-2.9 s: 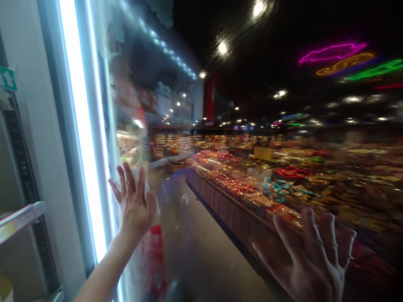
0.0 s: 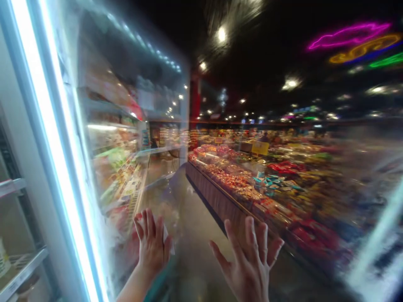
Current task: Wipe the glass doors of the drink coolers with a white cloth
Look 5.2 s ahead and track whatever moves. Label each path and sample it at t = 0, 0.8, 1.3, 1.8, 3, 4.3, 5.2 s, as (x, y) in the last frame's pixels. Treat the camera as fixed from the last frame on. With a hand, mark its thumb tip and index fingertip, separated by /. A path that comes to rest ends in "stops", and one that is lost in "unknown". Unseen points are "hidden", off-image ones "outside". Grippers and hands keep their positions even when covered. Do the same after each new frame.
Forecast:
white cloth: (157, 237) (118, 239) (124, 234) (150, 206) (261, 179) (192, 205) (129, 141)
left hand: (166, 226)/(161, 209) (126, 224)/(114, 211) (137, 229)/(127, 214) (163, 214)/(154, 194) (276, 214)/(303, 184) (203, 209)/(218, 185) (144, 154)/(137, 126)
right hand: (213, 236)/(229, 222) (218, 245)/(244, 232) (211, 246)/(231, 237) (203, 245)/(217, 232) (270, 247)/(306, 237) (246, 206)/(261, 182) (198, 184)/(204, 157)

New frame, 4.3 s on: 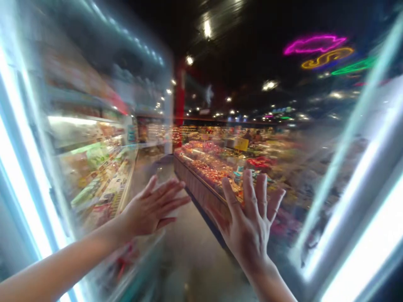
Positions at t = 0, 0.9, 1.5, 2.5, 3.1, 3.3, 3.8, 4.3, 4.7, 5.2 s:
white cloth: (162, 200) (96, 135) (99, 164) (165, 111) (242, 87) (268, 124) (179, 114) (110, 133) (83, 138) (88, 178)
left hand: (175, 202)/(186, 179) (115, 150)/(104, 119) (114, 157)/(99, 129) (185, 132)/(183, 88) (266, 121)/(285, 73) (289, 126)/(324, 82) (195, 135)/(204, 96) (132, 139)/(121, 105) (101, 138)/(85, 108) (104, 166)/(91, 143)
right hand: (214, 197)/(223, 175) (170, 178)/(171, 152) (156, 162)/(145, 130) (204, 154)/(205, 115) (266, 158)/(328, 100) (284, 155)/(368, 90) (242, 143)/(261, 97) (181, 143)/(188, 102) (162, 143)/(166, 101) (143, 155)/(155, 117)

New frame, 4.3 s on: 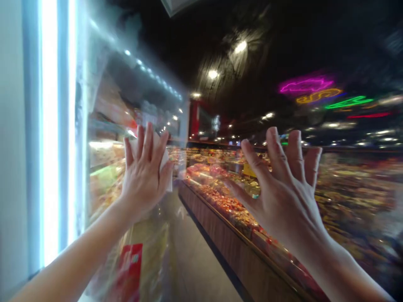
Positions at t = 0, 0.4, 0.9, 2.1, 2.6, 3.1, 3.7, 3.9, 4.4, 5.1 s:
white cloth: (152, 164) (122, 167) (118, 211) (214, 224) (275, 251) (279, 225) (297, 131) (201, 223) (144, 136) (146, 137)
left hand: (170, 170)/(170, 139) (137, 167)/(130, 139) (133, 196)/(128, 172) (233, 246)/(244, 220) (266, 255)/(276, 229) (186, 234)/(193, 214) (158, 234)/(158, 214) (145, 238)/(143, 218) (151, 253)/(146, 233) (157, 260)/(149, 240)
right hand: (226, 178)/(240, 139) (204, 177)/(217, 138) (184, 188)/(201, 150) (254, 266)/(268, 244) outside/(340, 287) (254, 278)/(268, 230) (261, 207)/(268, 153) (224, 269)/(197, 210) (142, 204)/(136, 161) (139, 204)/(136, 156)

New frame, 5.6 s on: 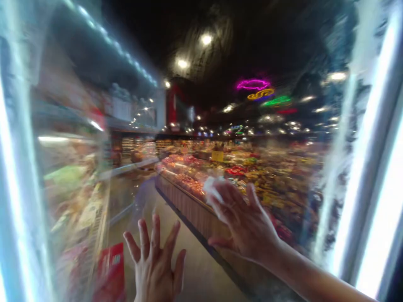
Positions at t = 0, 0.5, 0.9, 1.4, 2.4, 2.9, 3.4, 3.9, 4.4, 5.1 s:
white cloth: (215, 190) (278, 196) (238, 226) (229, 240) (206, 245) (240, 274) (203, 223) (170, 244) (195, 253) (296, 234)
left hand: (182, 247)/(176, 225) (219, 242)/(221, 214) (222, 262)/(226, 239) (203, 261)/(211, 239) (140, 271)/(147, 254) (142, 267)/(147, 250) (151, 282)/(154, 266) (139, 267)/(138, 251) (149, 264)/(145, 247) (233, 269)/(243, 252)
right hand: (206, 239)/(211, 192) (255, 236)/(280, 194) (241, 267)/(235, 227) (240, 287)/(229, 244) (192, 274)/(205, 246) (206, 287)/(227, 272) (180, 252)/(197, 230) (155, 271)/(162, 249) (175, 274)/(186, 253) (263, 258)/(291, 238)

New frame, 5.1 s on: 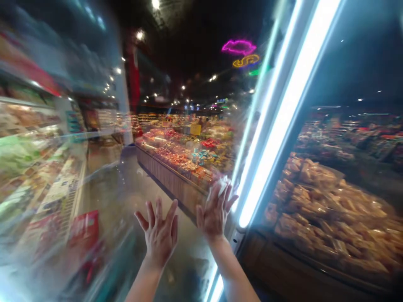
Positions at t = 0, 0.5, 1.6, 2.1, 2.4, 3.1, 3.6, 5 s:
white cloth: (222, 186) (227, 180) (178, 195) (137, 200) (135, 165) (94, 211) (94, 151) (186, 102)
left hand: (175, 216)/(177, 203) (177, 213)/(180, 199) (130, 214)/(119, 200) (98, 221)/(82, 207) (85, 221)/(74, 204) (70, 206)/(61, 186) (76, 175)/(62, 149) (174, 137)/(180, 104)
right hand: (197, 205)/(216, 189) (202, 198)/(222, 181) (160, 210)/(171, 193) (127, 220)/(128, 202) (120, 193)/(122, 169) (107, 240)/(84, 213) (115, 189)/(80, 149) (192, 151)/(185, 103)

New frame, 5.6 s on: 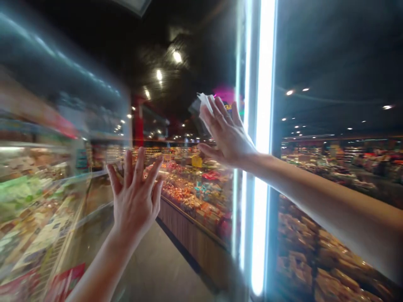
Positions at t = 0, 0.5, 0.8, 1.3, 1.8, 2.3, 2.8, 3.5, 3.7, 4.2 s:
white cloth: (207, 106) (157, 94) (107, 128) (57, 98) (57, 99) (146, 113) (204, 142) (171, 183) (161, 166) (85, 194)
left hand: (159, 182)/(164, 157) (99, 193)/(93, 169) (70, 203)/(60, 179) (43, 221)/(21, 197) (36, 227)/(7, 204) (90, 208)/(73, 183) (151, 201)/(145, 176) (131, 215)/(130, 191) (112, 225)/(108, 202) (56, 258)/(46, 235)
right hand: (193, 152)/(199, 112) (147, 145)/(152, 100) (110, 195)/(97, 154) (61, 158)/(57, 110) (53, 160)/(61, 108) (139, 163)/(142, 116) (191, 188)/(198, 148) (174, 227)/(167, 189) (154, 221)/(154, 177) (89, 251)/(71, 209)

